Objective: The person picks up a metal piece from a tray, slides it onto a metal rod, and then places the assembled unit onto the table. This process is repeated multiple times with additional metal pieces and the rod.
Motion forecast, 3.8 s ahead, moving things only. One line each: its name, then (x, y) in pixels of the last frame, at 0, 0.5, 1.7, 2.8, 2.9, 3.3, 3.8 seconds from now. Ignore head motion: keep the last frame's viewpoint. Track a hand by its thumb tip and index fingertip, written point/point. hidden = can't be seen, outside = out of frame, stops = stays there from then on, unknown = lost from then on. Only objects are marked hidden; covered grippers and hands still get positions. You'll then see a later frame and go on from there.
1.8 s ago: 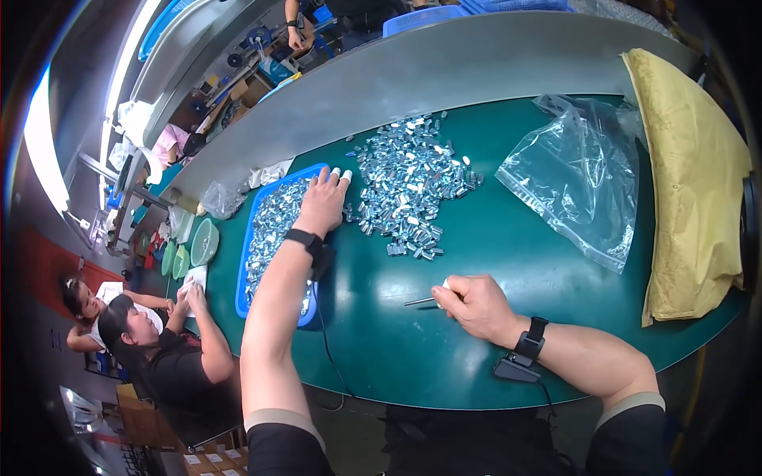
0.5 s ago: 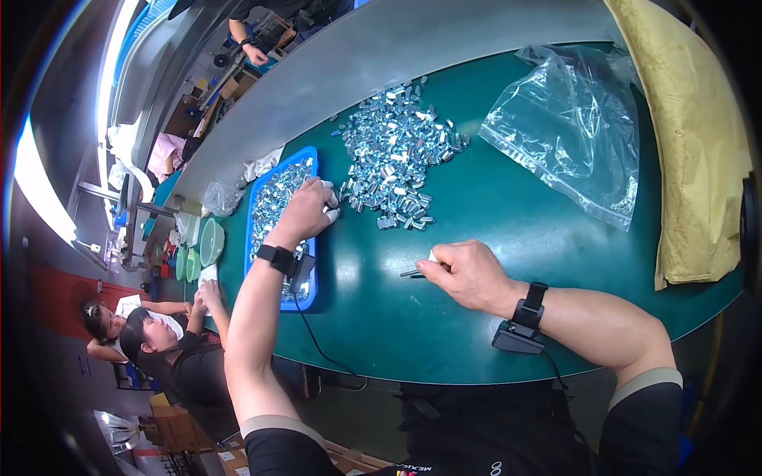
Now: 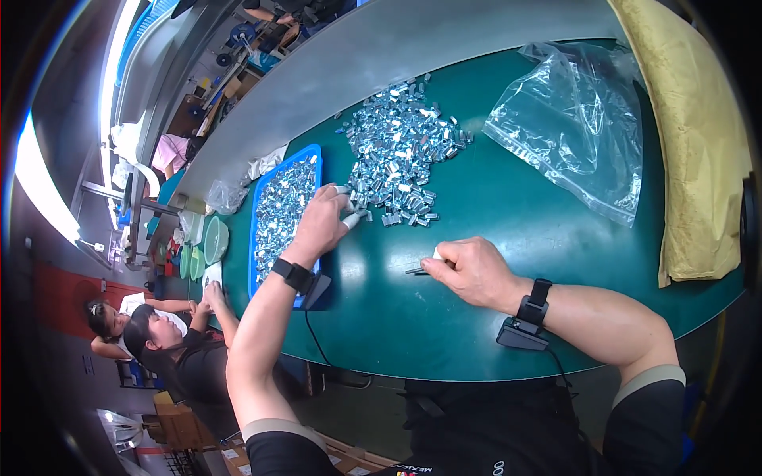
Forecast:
thin metal rod: (416, 270) (411, 273) (415, 270) (412, 270) (409, 268) (418, 273) (450, 264)
left hand: (349, 219)/(347, 207) (332, 138)/(332, 116) (345, 176)/(347, 161) (370, 247)/(365, 234) (372, 253)/(366, 239) (404, 286)/(402, 269) (425, 292)/(422, 282)
right hand: (424, 263)/(455, 272) (424, 272)/(451, 278) (426, 262)/(453, 271) (426, 265)/(448, 272) (427, 265)/(445, 271) (436, 269)/(444, 271) (463, 257)/(474, 263)

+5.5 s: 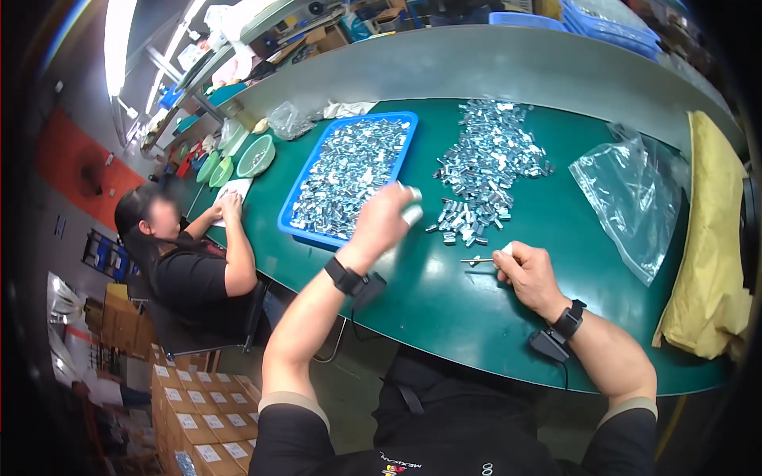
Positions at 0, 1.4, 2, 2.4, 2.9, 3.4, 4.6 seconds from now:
left hand: (415, 210)/(415, 200) (472, 283)/(471, 273) (473, 269)/(472, 261) (384, 171)/(380, 161) (435, 221)/(435, 212) (427, 242)/(428, 231) (470, 281)/(471, 271)
right hand: (497, 255)/(499, 269) (486, 270)/(501, 284) (499, 256)/(502, 273) (501, 249)/(502, 267) (497, 252)/(500, 268) (497, 253)/(500, 269) (486, 270)/(492, 279)

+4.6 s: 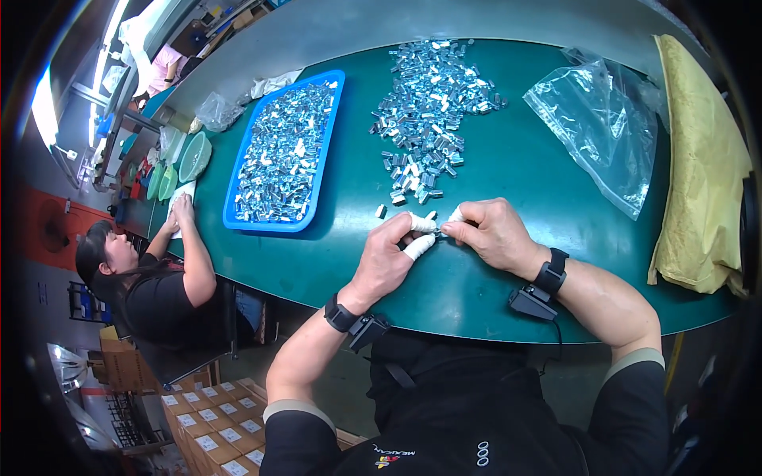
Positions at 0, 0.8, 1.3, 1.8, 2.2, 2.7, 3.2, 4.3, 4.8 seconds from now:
thin metal rod: (439, 231) (438, 218) (433, 222) (441, 214) (441, 222) (436, 228) (436, 212) stops
small silver metal sleeve: (381, 212) (381, 212) (398, 218) (426, 221) (428, 227) (426, 231) hidden hidden hidden
left hand: (432, 240)/(431, 229) (316, 157)/(312, 144) (401, 220)/(401, 210) (413, 221)/(413, 208) (426, 234)/(428, 221) (435, 238)/(436, 226) (321, 150)/(315, 137) (418, 218)/(415, 205) (419, 222)/(415, 210)
right hand: (447, 226)/(457, 234) (453, 206)/(464, 224) (451, 211)/(459, 224) (456, 201)/(461, 216) (453, 208)/(462, 225) (443, 224)/(460, 240) (455, 200)/(461, 220) (455, 202)/(459, 216) (451, 212)/(452, 221)

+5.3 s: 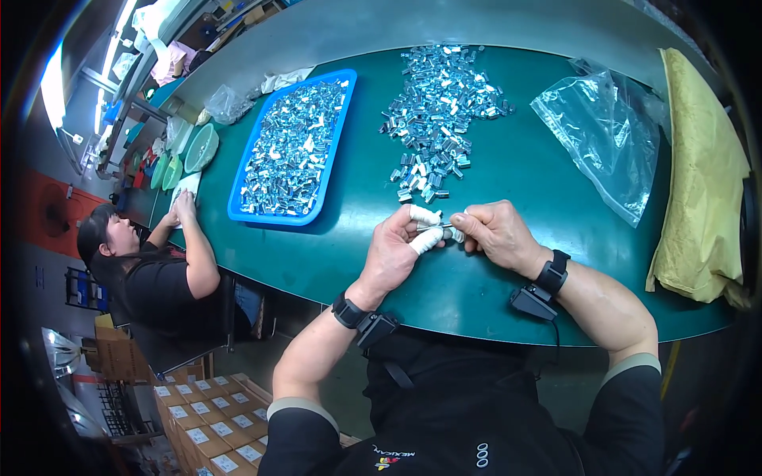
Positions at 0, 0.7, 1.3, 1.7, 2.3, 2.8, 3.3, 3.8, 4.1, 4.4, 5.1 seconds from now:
thin metal rod: (441, 226) (449, 224) (444, 209) (440, 214) (434, 210) (432, 215) (439, 217) (452, 222) (453, 235) (441, 233) (438, 238)
small silver metal sleeve: hidden hidden hidden hidden (389, 197) (402, 210) (413, 219) hidden hidden hidden hidden
left hand: (436, 231)/(436, 219) (440, 229)/(438, 221) (301, 124)/(294, 115) (378, 130)/(381, 114) (394, 202)/(394, 187) (409, 215)/(405, 205) (416, 220)/(415, 210) (435, 226)/(436, 220) (441, 239)/(444, 230) (435, 241)/(437, 229) (431, 246)/(429, 238)
right hand: (453, 220)/(461, 237) (456, 216)/(466, 235) (464, 197)/(471, 226) (460, 201)/(467, 228) (456, 210)/(463, 226) (453, 217)/(457, 228) (456, 217)/(459, 221) (467, 220)/(468, 228) (459, 230)/(462, 239) (453, 226)/(456, 230) (447, 236)/(459, 240)

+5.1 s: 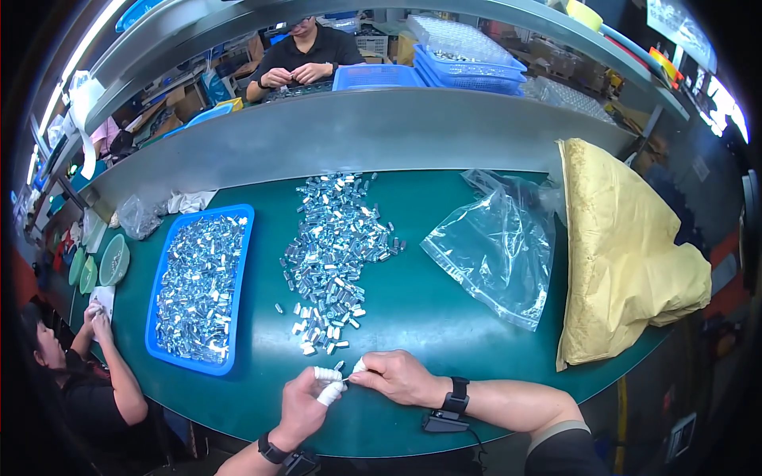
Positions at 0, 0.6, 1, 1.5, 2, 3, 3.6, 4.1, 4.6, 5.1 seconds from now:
thin metal rod: (345, 380) (361, 379) (352, 371) (348, 377) (342, 373) (352, 352) (367, 350) (385, 361) (383, 370) (380, 370)
left hand: (340, 385)/(337, 378) (352, 385)/(348, 375) (347, 381)/(344, 371) (342, 382)/(340, 373) (330, 379)/(328, 370) (329, 352)/(329, 339) (339, 365)/(343, 350) (351, 378)/(356, 368) (360, 382)/(362, 375) (360, 381)/(362, 373)
right hand: (352, 378)/(365, 377) (370, 377)/(376, 380) (362, 371)/(367, 371) (359, 374)/(370, 380) (355, 372)/(361, 370) (369, 353)/(374, 357) (385, 347)/(390, 351) (395, 352)/(403, 359) (386, 361)/(402, 367) (385, 366)/(401, 371)

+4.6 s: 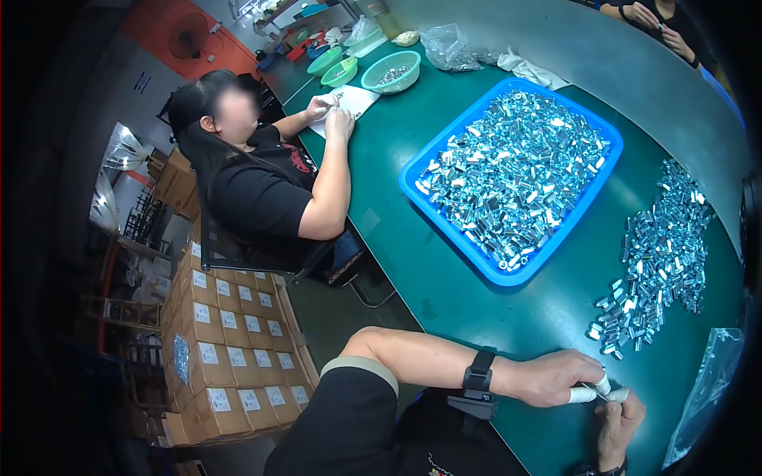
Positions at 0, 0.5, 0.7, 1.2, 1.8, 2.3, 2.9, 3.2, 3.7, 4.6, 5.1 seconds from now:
thin metal rod: (600, 396) (598, 394) (600, 392) (605, 391) (602, 390) (602, 380) (604, 362) (599, 364) (599, 365) (597, 366) (595, 373)
left hand: (590, 399)/(596, 393) (591, 398)/(597, 391) (593, 396)/(599, 388) (597, 394)/(599, 385) (596, 394)/(595, 385) (597, 386)/(602, 373) (579, 184)/(588, 160) (608, 231)/(623, 217) (578, 272)/(591, 256) (575, 360)/(600, 349) (585, 371)/(605, 362)
right hand: (615, 396)/(608, 406) (608, 397)/(605, 409) (611, 394)/(604, 408) (616, 392)/(610, 404) (615, 391)/(611, 398) (613, 381)/(603, 395) (619, 371)/(606, 381) (613, 373)/(602, 383) (614, 373)/(603, 384) (607, 376)/(602, 379) (607, 381)/(600, 390)

